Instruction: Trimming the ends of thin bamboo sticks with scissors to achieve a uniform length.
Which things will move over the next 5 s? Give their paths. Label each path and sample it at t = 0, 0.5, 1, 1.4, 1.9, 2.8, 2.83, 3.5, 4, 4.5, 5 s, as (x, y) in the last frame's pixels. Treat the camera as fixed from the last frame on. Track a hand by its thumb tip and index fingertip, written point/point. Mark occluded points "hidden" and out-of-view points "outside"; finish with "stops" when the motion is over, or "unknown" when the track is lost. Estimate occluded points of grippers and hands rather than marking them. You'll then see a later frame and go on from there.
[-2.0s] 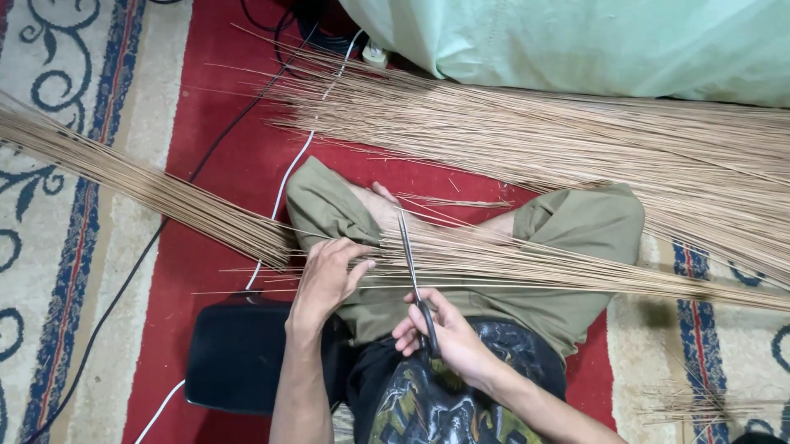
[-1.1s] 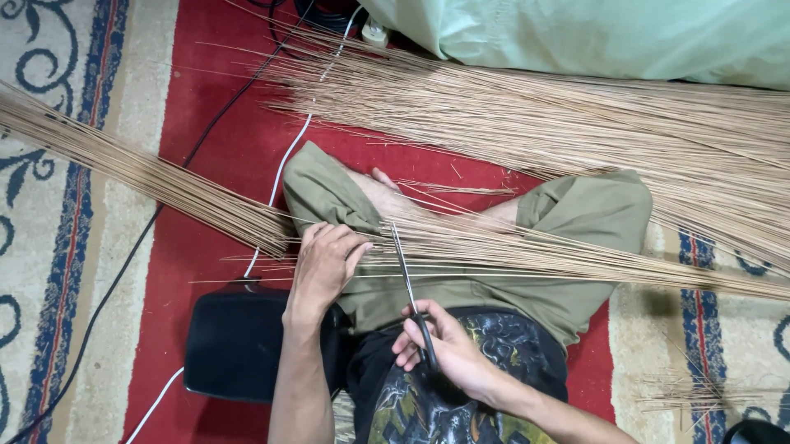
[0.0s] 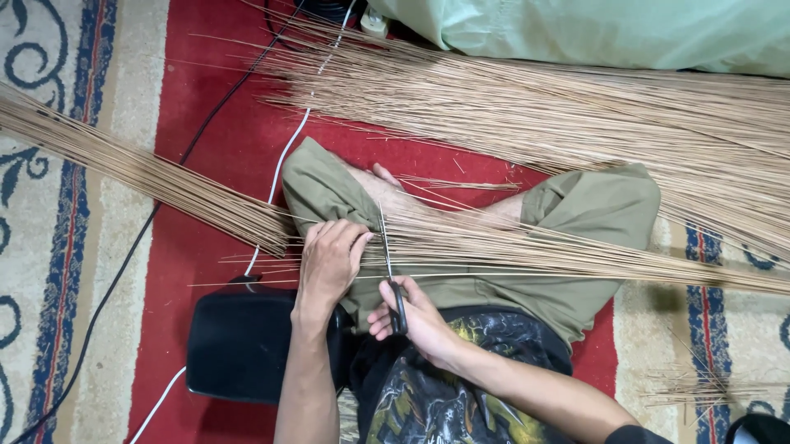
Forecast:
black-handled scissors: (391, 281) (386, 274) (388, 271) (387, 271) (384, 278) (490, 217) (495, 212) (507, 170) (504, 172) (508, 183) (432, 250)
small bundle of thin bamboo sticks: (543, 253) (543, 253) (544, 252) (544, 251) (544, 251) (568, 261) (568, 261) (568, 261) (568, 261) (568, 261) (551, 255)
left hand: (368, 235)/(367, 232) (369, 237)/(368, 233) (374, 237)/(372, 236) (374, 235)/(372, 235) (366, 230)/(365, 230) (466, 246)/(469, 246) (471, 243)/(474, 243) (470, 206)/(475, 197) (472, 211)/(476, 193) (435, 206)/(443, 187) (366, 240)/(370, 228)
right hand: (385, 283)/(380, 289) (380, 275)/(374, 282) (379, 274)/(376, 278) (377, 276)/(376, 279) (372, 285)/(376, 285) (471, 245)/(488, 218) (477, 242)/(494, 215) (515, 199)/(517, 173) (512, 199)/(511, 175) (500, 214)/(513, 183) (419, 276)/(426, 246)

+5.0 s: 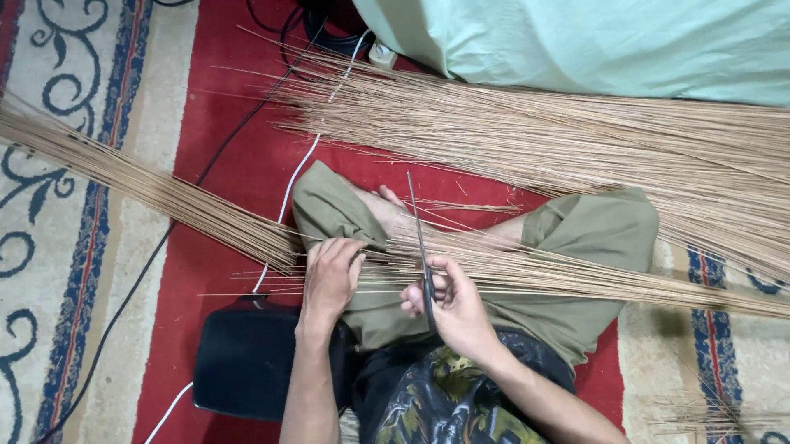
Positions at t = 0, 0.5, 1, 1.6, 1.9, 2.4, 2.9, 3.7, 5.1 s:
black-handled scissors: (425, 265) (386, 307) (395, 313) (401, 313) (397, 313) (397, 312) (393, 318) (385, 285) (385, 287)
right hand: (412, 290)/(420, 262) (383, 321)/(382, 313) (392, 327)/(388, 321) (399, 326)/(394, 321) (395, 326)/(391, 324) (393, 326)/(391, 322) (392, 322)/(382, 329) (379, 283)/(377, 291) (373, 294)/(374, 298)

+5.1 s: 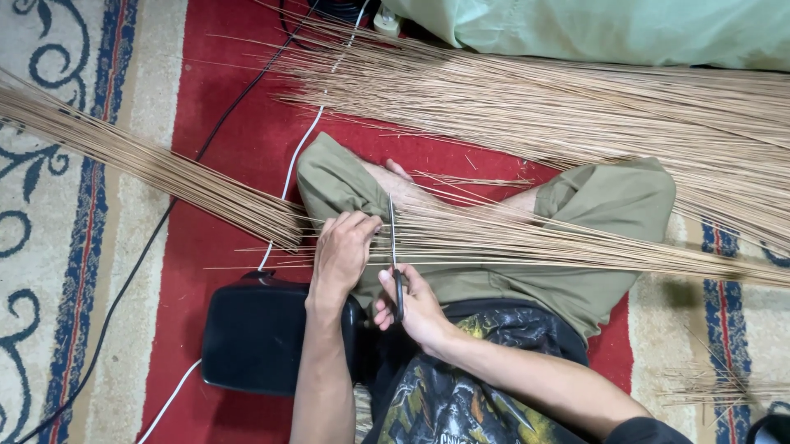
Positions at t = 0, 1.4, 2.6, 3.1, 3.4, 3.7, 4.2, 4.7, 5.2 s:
black-handled scissors: (395, 264) (446, 222) (430, 230) (511, 185) (502, 169) (490, 172) (494, 168) (512, 158) (452, 244)
small bundle of thin bamboo sticks: (553, 244) (553, 247) (569, 253) stops
left hand: (378, 225)/(382, 228) (397, 246)/(402, 246) (416, 257)/(418, 255) (484, 206)/(482, 208) (475, 196)/(479, 196) (466, 195)/(471, 193) (473, 198)/(471, 188) (485, 190)/(486, 175) (375, 225)/(376, 218)
right hand: (384, 271)/(384, 276) (420, 251)/(439, 231) (452, 262)/(439, 226) (526, 221)/(520, 183) (517, 204)/(514, 170) (503, 200)/(500, 175) (501, 195)/(501, 171) (504, 189)/(515, 161) (437, 280)/(447, 245)

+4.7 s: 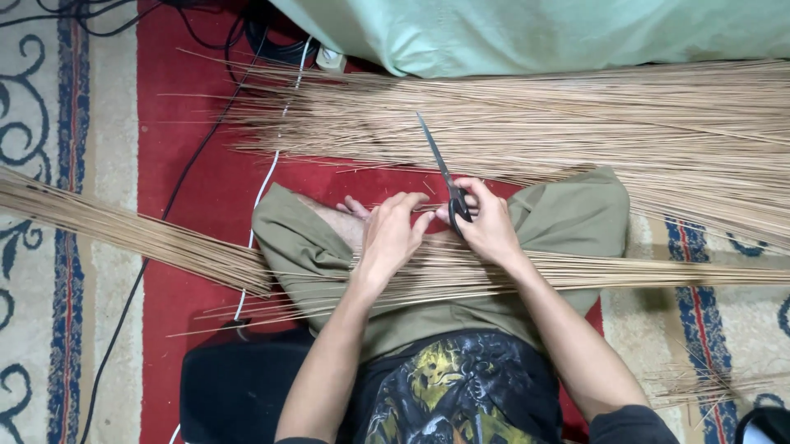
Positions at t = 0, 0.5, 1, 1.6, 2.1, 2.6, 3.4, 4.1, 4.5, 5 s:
black-handled scissors: (448, 183) (390, 284) (366, 334) (355, 339) (350, 312) (342, 304) stops
small bundle of thin bamboo sticks: (531, 273) (531, 273) (500, 259) (499, 260) (500, 262) (501, 262) (501, 262) (499, 262) (497, 262) (493, 265)
left hand: (426, 217)/(427, 201) (317, 270)/(318, 262) (320, 282)/(322, 274) (317, 273)/(321, 269) (324, 276)/(327, 272) stops
right hand: (444, 215)/(452, 184) (376, 324)/(386, 284) (364, 354)/(358, 345) (349, 343)/(346, 351) (345, 315)/(346, 320) (336, 303)/(337, 312) (335, 306)/(340, 311) (333, 308)/(339, 313) (332, 309)/(337, 315) (330, 316)/(336, 319)

